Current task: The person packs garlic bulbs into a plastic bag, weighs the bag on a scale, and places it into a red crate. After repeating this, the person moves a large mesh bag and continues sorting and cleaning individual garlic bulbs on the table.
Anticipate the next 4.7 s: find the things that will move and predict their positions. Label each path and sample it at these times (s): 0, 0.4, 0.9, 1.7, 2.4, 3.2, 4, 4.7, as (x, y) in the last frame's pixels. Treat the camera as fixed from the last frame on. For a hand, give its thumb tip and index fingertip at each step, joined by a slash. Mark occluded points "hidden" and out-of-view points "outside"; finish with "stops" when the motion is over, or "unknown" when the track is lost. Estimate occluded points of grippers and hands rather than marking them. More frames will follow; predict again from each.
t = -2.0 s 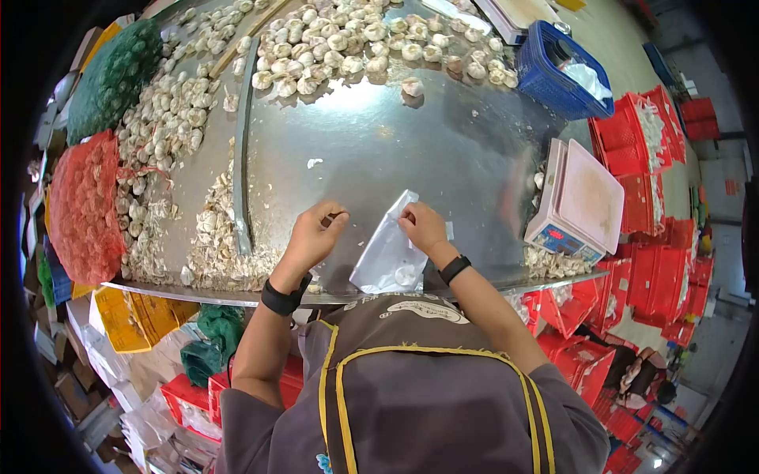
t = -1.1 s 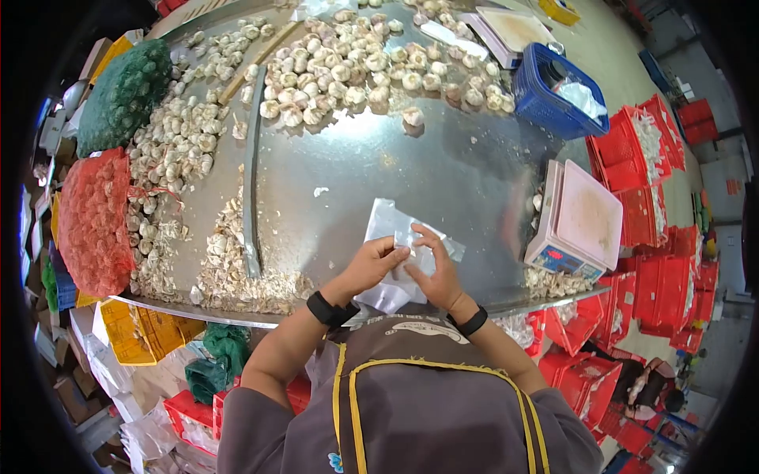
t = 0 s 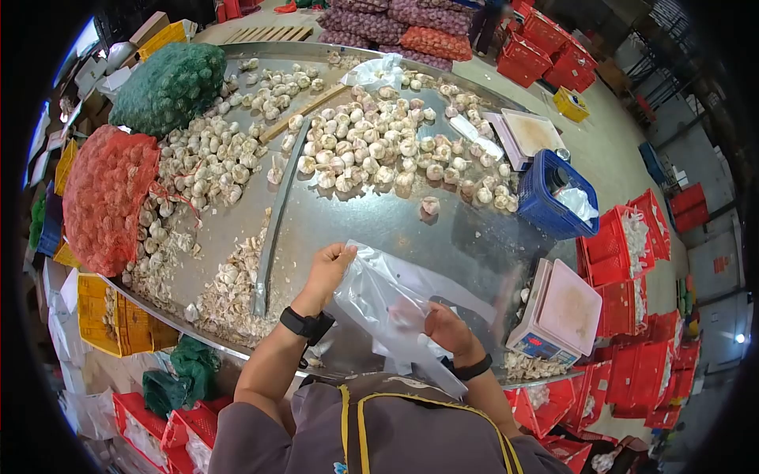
clear plastic bag: (385, 299) (382, 296) (340, 286) (322, 232) (363, 164) (350, 204) (358, 209) (364, 231)
pair of garlic bulbs: hidden hidden hidden hidden hidden (314, 126) (318, 162) hidden
left hand: (355, 247)/(353, 261) (338, 256)/(330, 261) (293, 251)/(294, 251) (286, 201)/(295, 204) (355, 134)/(360, 136) (302, 166)/(301, 169) (325, 167)/(323, 162) (326, 221)/(318, 211)
right hand: (430, 310)/(405, 306) (391, 291)/(391, 304) (402, 301)/(399, 309) (372, 248)/(369, 235) (395, 141)/(394, 143) (418, 230)/(410, 231) (417, 244)/(410, 241) (432, 261)/(421, 254)

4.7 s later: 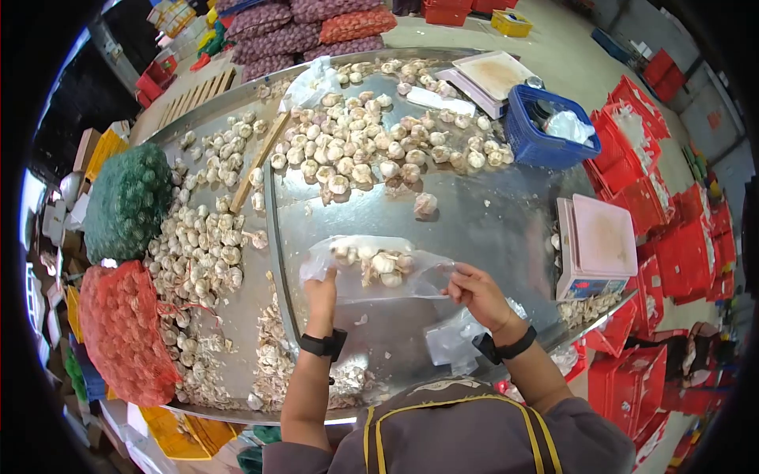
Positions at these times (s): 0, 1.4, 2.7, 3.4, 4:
clear plastic bag: (375, 265) (639, 249) (633, 250) stops
left hand: (333, 267)/(321, 259) (620, 256)/(618, 234) (611, 253)/(609, 242) (613, 247)/(611, 235) (606, 259)/(607, 244)
right hand: (456, 274)/(443, 269) (658, 267)/(657, 260) (664, 271)/(658, 269) stops

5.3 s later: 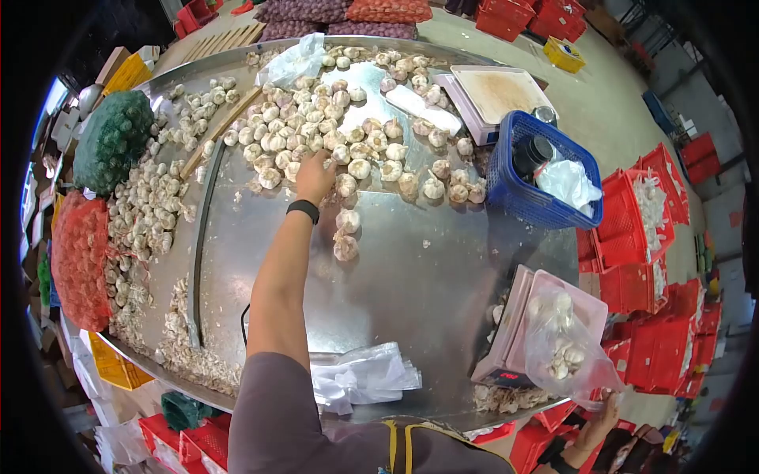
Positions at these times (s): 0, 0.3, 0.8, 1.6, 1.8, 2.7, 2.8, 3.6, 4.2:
clear plastic bag: (562, 346) (564, 344) (572, 342) (602, 382) (613, 402) (368, 409) (364, 407) (370, 400) (375, 412)
garlic bulb: hidden (332, 142) (453, 329) hidden hidden hidden hidden hidden hidden
left hand: (334, 164)/(328, 157) (342, 169)/(337, 149) (445, 318)/(445, 331) (540, 353)/(544, 347) (545, 367)/(552, 371) (362, 424)/(367, 411) (351, 418)/(353, 412) (363, 415)/(361, 411) (375, 432)/(371, 429)
right hand: (614, 397)/(612, 392) (615, 390)/(612, 387) (608, 397)/(608, 392) (640, 399)/(636, 389) (660, 408)/(661, 390) (424, 376)/(416, 382) (425, 372)/(404, 376) (413, 389)/(400, 387) (393, 391)/(395, 382)

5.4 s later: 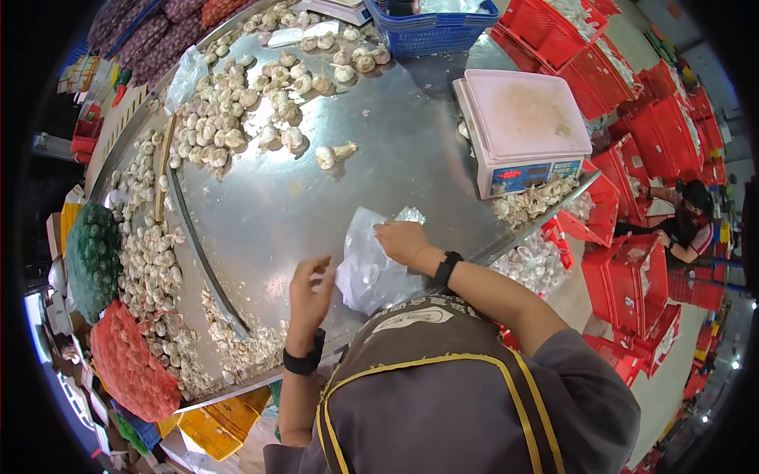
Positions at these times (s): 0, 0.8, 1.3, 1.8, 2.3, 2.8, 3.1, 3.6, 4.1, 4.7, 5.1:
clear plastic bag: (374, 258) (352, 224) (335, 211) (349, 239) (357, 239) (307, 127) (240, 135) (214, 131) (284, 182) (532, 59) (568, 110)
stack of flat plastic bags: (379, 273) (388, 290) (390, 271) stops
left hand: (335, 272)/(327, 260) (301, 220)/(312, 212) (293, 229)/(294, 231) (268, 227)/(273, 229) (301, 233)/(306, 232) (261, 139)/(267, 136) (195, 148)/(205, 140) (195, 149)/(199, 144) (238, 203)/(243, 198) (434, 38)/(447, 28) (512, 86)/(509, 79)
right hand: (380, 239)/(382, 236) (380, 267)/(374, 251) (355, 217)/(365, 225) (413, 212)/(415, 206) (428, 196)/(412, 185) (337, 73)/(328, 73) (234, 84)/(242, 90) (227, 85)/(230, 89) (346, 140)/(346, 148) (619, 74)/(604, 69) (615, 129)/(609, 125)

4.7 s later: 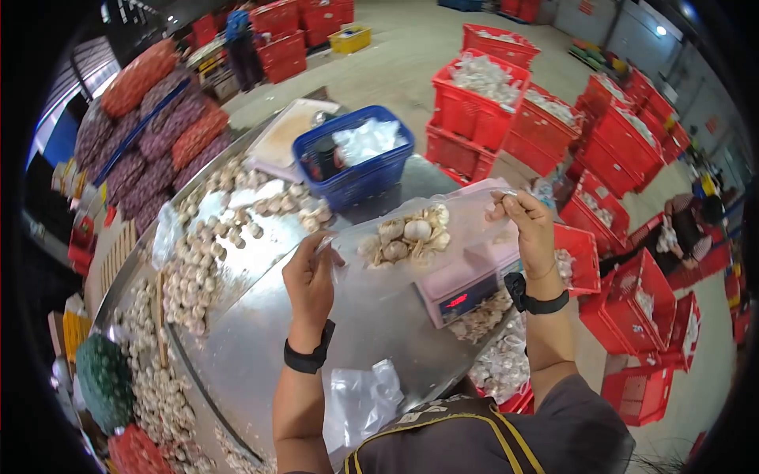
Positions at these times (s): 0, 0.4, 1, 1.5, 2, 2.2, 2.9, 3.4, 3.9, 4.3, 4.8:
clear plastic bag: (409, 239) (482, 236) (499, 234) (478, 232) (492, 237) (481, 237) (479, 241) (409, 310) (293, 428) (311, 415) (310, 406)
pair of garlic bulbs: hidden hidden hidden (472, 247) (456, 247) (395, 294) hidden hidden hidden hidden hidden
left hand: (325, 249)/(332, 236) (422, 238)/(420, 230) (482, 250)/(503, 231) (482, 265)/(484, 241) (458, 243)/(452, 234) (380, 285)/(398, 282) (465, 288)/(470, 267) (329, 341)/(318, 345) (320, 419)/(307, 390) (306, 431)/(306, 426) (317, 454)/(322, 447)
right hand: (507, 200)/(492, 199) (537, 229)/(531, 225) (523, 237)/(522, 232) (524, 241)/(521, 236) (525, 241)/(521, 234) (525, 243)/(522, 236) (525, 238)/(521, 232) (499, 206)/(466, 196) (321, 413)/(319, 416) (326, 359)/(318, 363) (324, 350)/(316, 350)

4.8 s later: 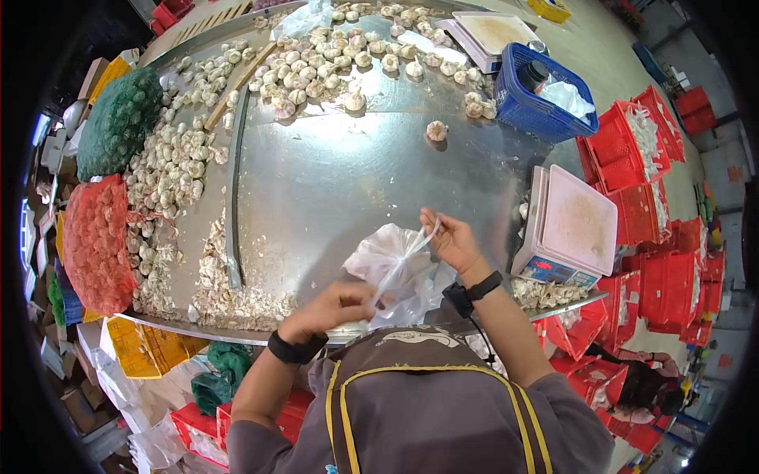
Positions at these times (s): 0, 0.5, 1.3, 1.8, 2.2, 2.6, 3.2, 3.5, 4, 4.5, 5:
clear plastic bag: (391, 261) (398, 255) (525, 266) hidden hidden hidden hidden hidden hidden hidden hidden
clear plastic bag: hidden hidden hidden (408, 277) (334, 271) (353, 257) (310, 225) (310, 246) (263, 186) (277, 204) (284, 134)
stack of flat plastic bags: (409, 302) (409, 302) (409, 302) (405, 289) (407, 274) (393, 278) (365, 286) (365, 286) (400, 294) (387, 296) (387, 296)
left hand: (373, 319)/(378, 313) (387, 270)/(376, 280) (407, 278)/(403, 258) (403, 278)/(400, 277) (284, 257)/(294, 241) (301, 211)/(307, 213) (262, 188)/(267, 188) (270, 196)/(273, 198) (244, 163)/(245, 159) (232, 175)/(231, 169) (251, 125)/(258, 122)
right hand: (439, 216)/(429, 211) (425, 251)/(406, 256) (539, 294)/(540, 295) (443, 298)/(467, 245) (409, 300)/(402, 294) (412, 245)/(388, 239) (360, 227)/(375, 239) (350, 255)/(357, 242) (374, 312)/(361, 284) (345, 191)/(340, 198) (333, 125)/(325, 123)

